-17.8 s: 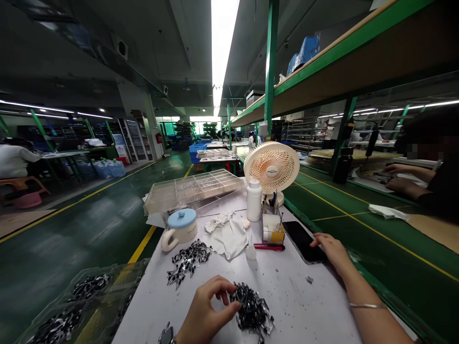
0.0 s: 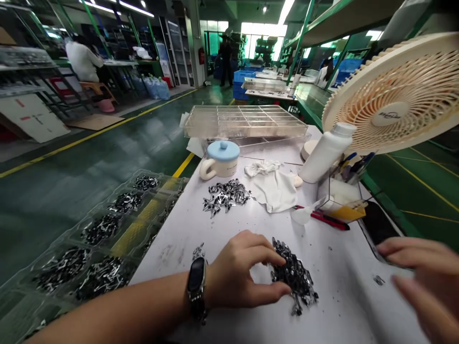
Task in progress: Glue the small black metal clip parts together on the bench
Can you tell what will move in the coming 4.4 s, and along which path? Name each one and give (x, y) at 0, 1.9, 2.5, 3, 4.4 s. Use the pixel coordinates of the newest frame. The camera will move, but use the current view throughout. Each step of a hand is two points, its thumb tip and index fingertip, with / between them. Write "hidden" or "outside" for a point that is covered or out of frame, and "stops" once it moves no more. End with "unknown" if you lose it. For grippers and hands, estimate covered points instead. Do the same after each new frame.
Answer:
small black metal clip: hidden hidden (301, 342) (297, 324) (295, 312)
tiny silver metal insert: hidden hidden (330, 290) (326, 300) (304, 313)
left hand: (288, 289)/(284, 265) outside outside/(301, 325) (302, 338)/(298, 312) (301, 327)/(294, 299)
right hand: (393, 272)/(396, 262) (215, 239)/(212, 245) (327, 297)/(327, 285) (323, 309)/(327, 302) (304, 320)/(306, 312)

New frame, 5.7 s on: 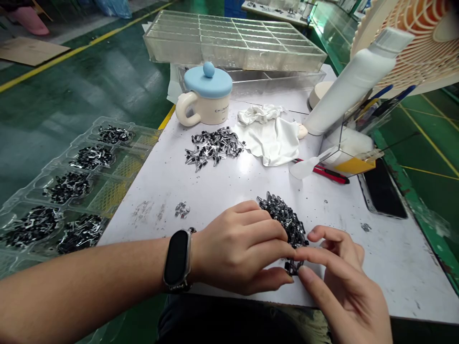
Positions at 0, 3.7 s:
small black metal clip: (292, 268) (290, 256)
left hand: (293, 279)/(293, 252) (290, 263)/(281, 243)
right hand: (302, 262)/(294, 254) (434, 157)/(451, 144)

